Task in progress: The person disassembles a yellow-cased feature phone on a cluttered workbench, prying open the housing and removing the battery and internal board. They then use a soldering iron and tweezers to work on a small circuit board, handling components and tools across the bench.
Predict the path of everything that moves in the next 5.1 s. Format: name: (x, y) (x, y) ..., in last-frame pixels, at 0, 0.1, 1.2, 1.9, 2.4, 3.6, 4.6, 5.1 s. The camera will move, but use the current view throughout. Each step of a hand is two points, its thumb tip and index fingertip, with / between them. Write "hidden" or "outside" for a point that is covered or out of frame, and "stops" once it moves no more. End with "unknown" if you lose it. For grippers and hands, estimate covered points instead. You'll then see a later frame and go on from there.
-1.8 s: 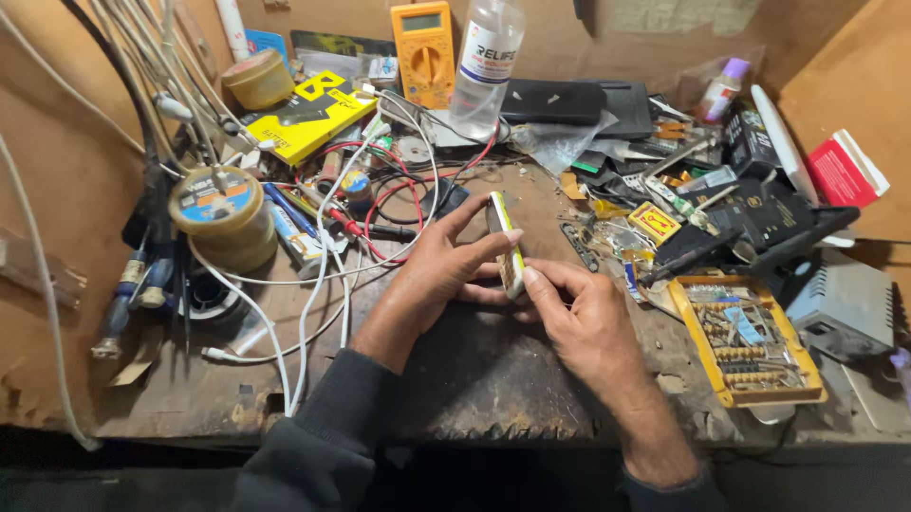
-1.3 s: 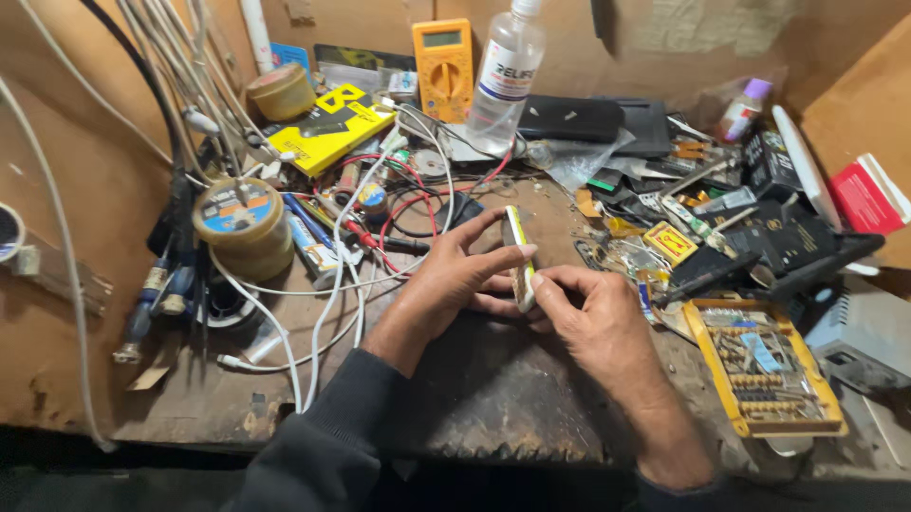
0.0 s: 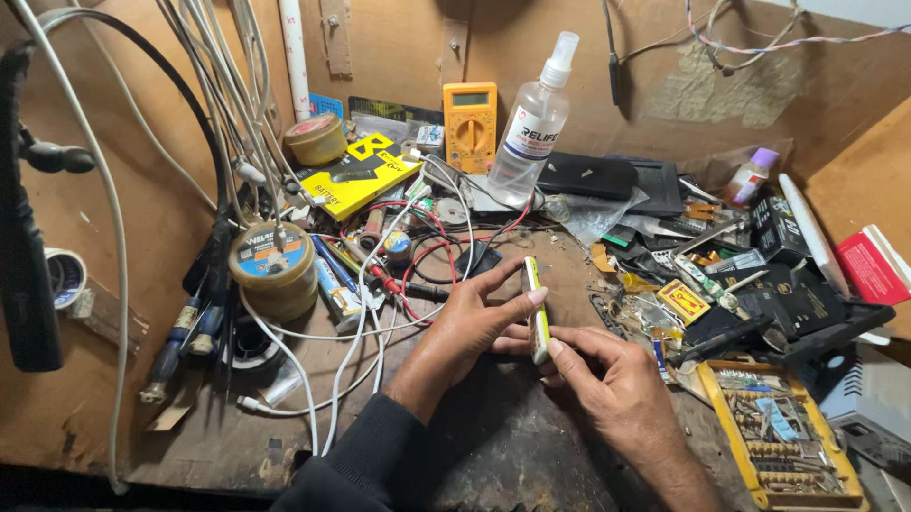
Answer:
yellow-cased feature phone: (537, 311) (537, 312) (560, 313) (541, 306) (542, 304) stops
left hand: (539, 296)/(532, 261) (538, 299)/(531, 263) (531, 273)/(545, 289) (546, 283)/(541, 285) (554, 281)/(530, 256) (542, 286)/(538, 264) (563, 344)/(533, 263) (567, 339)/(535, 256)
right hand: (554, 348)/(542, 338) (552, 350)/(540, 340) (597, 328)/(595, 311) (560, 351)/(571, 334) (572, 344)/(566, 323) (558, 315)/(554, 311) (557, 289)/(555, 306) (563, 282)/(558, 313)

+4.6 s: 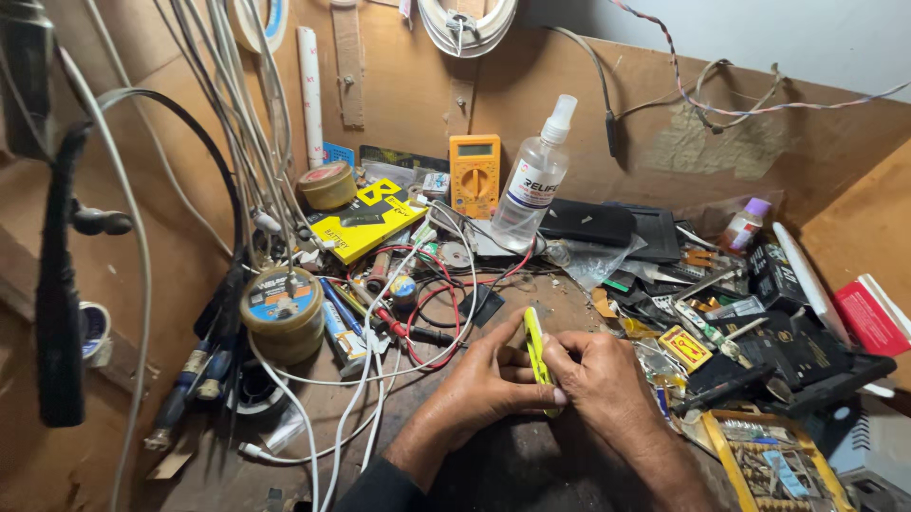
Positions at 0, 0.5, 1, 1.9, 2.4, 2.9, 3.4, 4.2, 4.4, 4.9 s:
yellow-cased feature phone: (539, 361) (540, 357) (537, 357) (535, 337) (544, 348) (544, 349) (545, 351) (529, 325) (539, 352) (529, 349)
curved metal tweezers: hidden hidden hidden hidden hidden hidden hidden (473, 328) (694, 348) (631, 367)
left hand: (554, 398)/(525, 314) (557, 393)/(527, 308) (555, 386)/(514, 312) (554, 362)/(528, 318) (559, 355)/(537, 319) (559, 359)/(538, 319) (557, 359)/(537, 323) (550, 372)/(521, 324) (554, 367)/(511, 313) (547, 354)/(511, 302)
right hand: (547, 341)/(546, 358) (554, 334)/(550, 365) (592, 414)/(581, 413) (568, 387)/(559, 377) (283, 419)/(286, 395) (206, 390)/(190, 356) (206, 404)/(188, 372) (550, 352)/(552, 338) (765, 338)/(758, 343) (619, 372)/(629, 364)

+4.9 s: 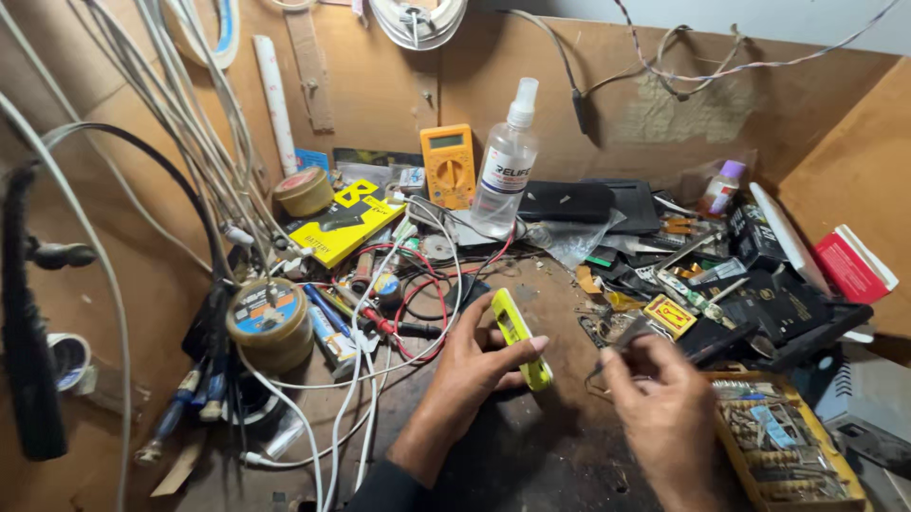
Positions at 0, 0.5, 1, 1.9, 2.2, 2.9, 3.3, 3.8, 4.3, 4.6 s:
curved metal tweezers: (621, 346) (646, 370) (623, 381) (615, 403) (607, 408) (599, 413) (578, 417) (612, 398) (608, 402) (601, 413)
left hand: (536, 342)/(499, 294) (521, 330)/(506, 308) (522, 339)/(496, 312) (526, 341)/(506, 301) (527, 339)/(507, 302) (531, 334)/(510, 306) (531, 333)/(506, 307) (525, 338)/(491, 293) (517, 333)/(505, 303) (518, 333)/(506, 308)
right hand: (610, 352)/(619, 343) (634, 359)/(629, 355) (593, 371)/(604, 364) (578, 383)/(583, 369) (570, 384)/(578, 366) (567, 384)/(579, 368) (557, 389)/(565, 370) (571, 372)/(578, 361) (566, 380)/(574, 365) (558, 385)/(568, 369)

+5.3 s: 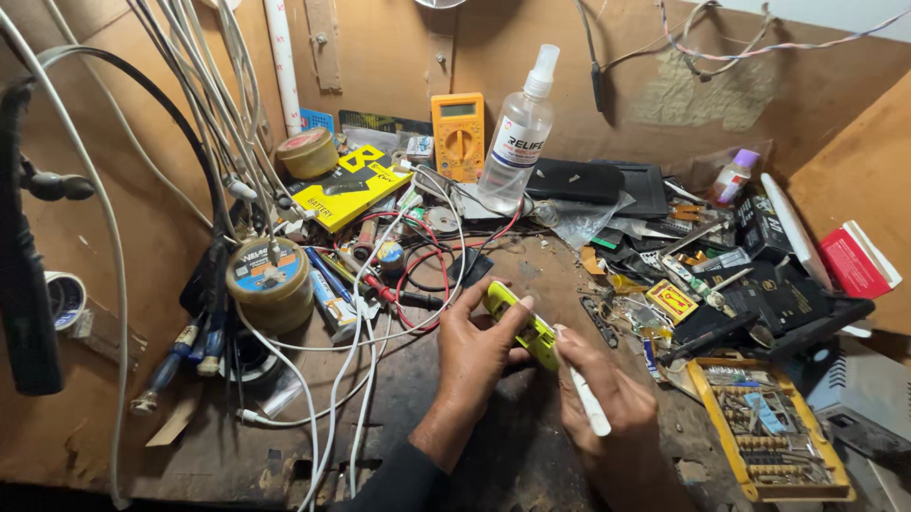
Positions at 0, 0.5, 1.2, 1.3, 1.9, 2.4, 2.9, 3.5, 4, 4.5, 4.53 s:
curved metal tweezers: (584, 388) (657, 368) (626, 406) (618, 415) (600, 370) (568, 347) (560, 346) stops
left hand: (527, 302)/(509, 281) (513, 307)/(504, 296) (520, 311)/(519, 295) (522, 313)/(519, 291) (527, 310)/(507, 276) (527, 309)/(504, 273) (529, 313)/(513, 266) (530, 310)/(512, 273) (533, 308)/(508, 264) (556, 378)/(510, 265) (559, 378)/(511, 266)
right hand: (558, 359)/(568, 339) (629, 350)/(611, 344) (664, 408)/(595, 347) (634, 396)/(582, 352) (607, 366)/(577, 362) (574, 355)/(562, 349) (566, 352)/(558, 351) (560, 348)/(562, 342) (564, 347)/(565, 340) (564, 349)/(554, 351) (565, 349)/(554, 351)

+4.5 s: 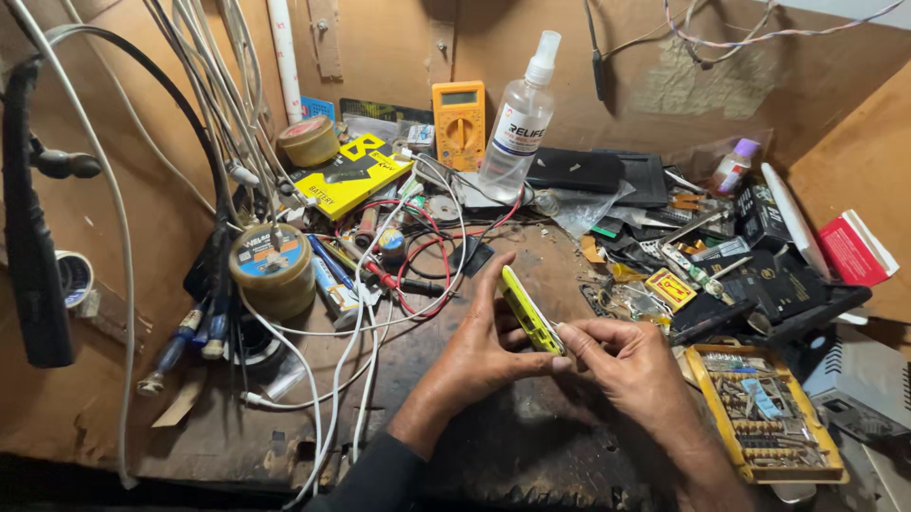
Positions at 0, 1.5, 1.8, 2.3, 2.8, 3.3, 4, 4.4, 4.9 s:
curved metal tweezers: (557, 327) (548, 310) (545, 311) (546, 311) (545, 310) (543, 307) stops
left hand: (558, 362)/(511, 253) (551, 344)/(510, 251) (549, 344)/(510, 253) (551, 346)/(514, 253) (551, 345)/(513, 254) (552, 336)/(515, 258) (550, 336)/(517, 257) (553, 332)/(516, 256) (547, 336)/(512, 253)
right hand: (565, 335)/(553, 337) (554, 318)/(551, 314) (552, 320)/(547, 314) (554, 321)/(547, 316) (553, 321)/(548, 316) (545, 314)/(549, 309) (552, 312)/(551, 304) (548, 320)/(551, 311) (545, 310)/(542, 308)

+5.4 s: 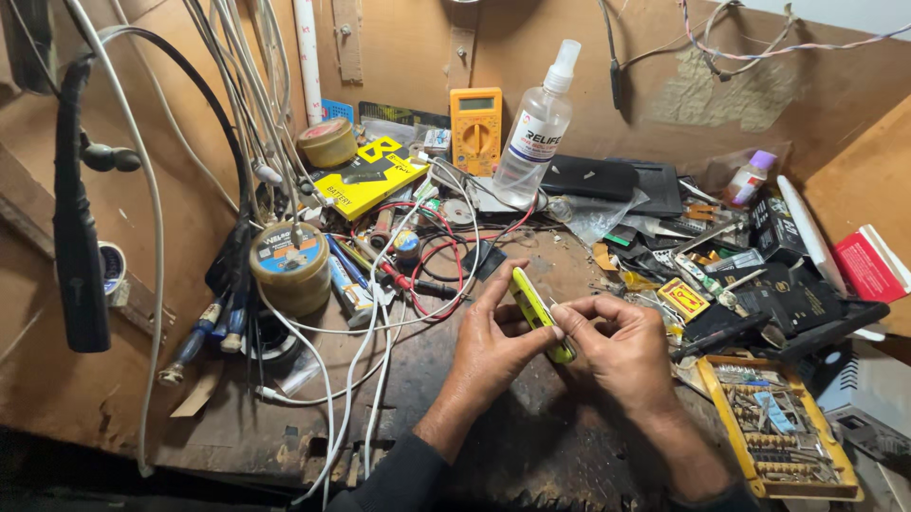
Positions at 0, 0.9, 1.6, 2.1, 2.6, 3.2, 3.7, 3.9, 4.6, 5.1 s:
curved metal tweezers: (555, 303) (552, 299) (541, 294) (548, 289) (550, 282) (543, 279) (544, 278) (543, 276) (554, 282) (586, 311)
left hand: (557, 334)/(526, 260) (557, 339)/(527, 259) (555, 325)/(527, 265) (554, 325)/(526, 262) (552, 323)/(512, 260) (553, 325)/(520, 268) (558, 315)/(535, 281) (556, 320)/(530, 276) (558, 330)/(524, 271) (565, 321)/(542, 256)
right hand: (559, 312)/(555, 314) (557, 311)/(554, 310) (548, 304)/(550, 298) (551, 298)/(547, 301) (554, 290)/(555, 290) (547, 286)/(550, 290) (545, 283)/(554, 286) (546, 285)/(553, 289) (563, 290)/(571, 293) (601, 313)/(596, 322)

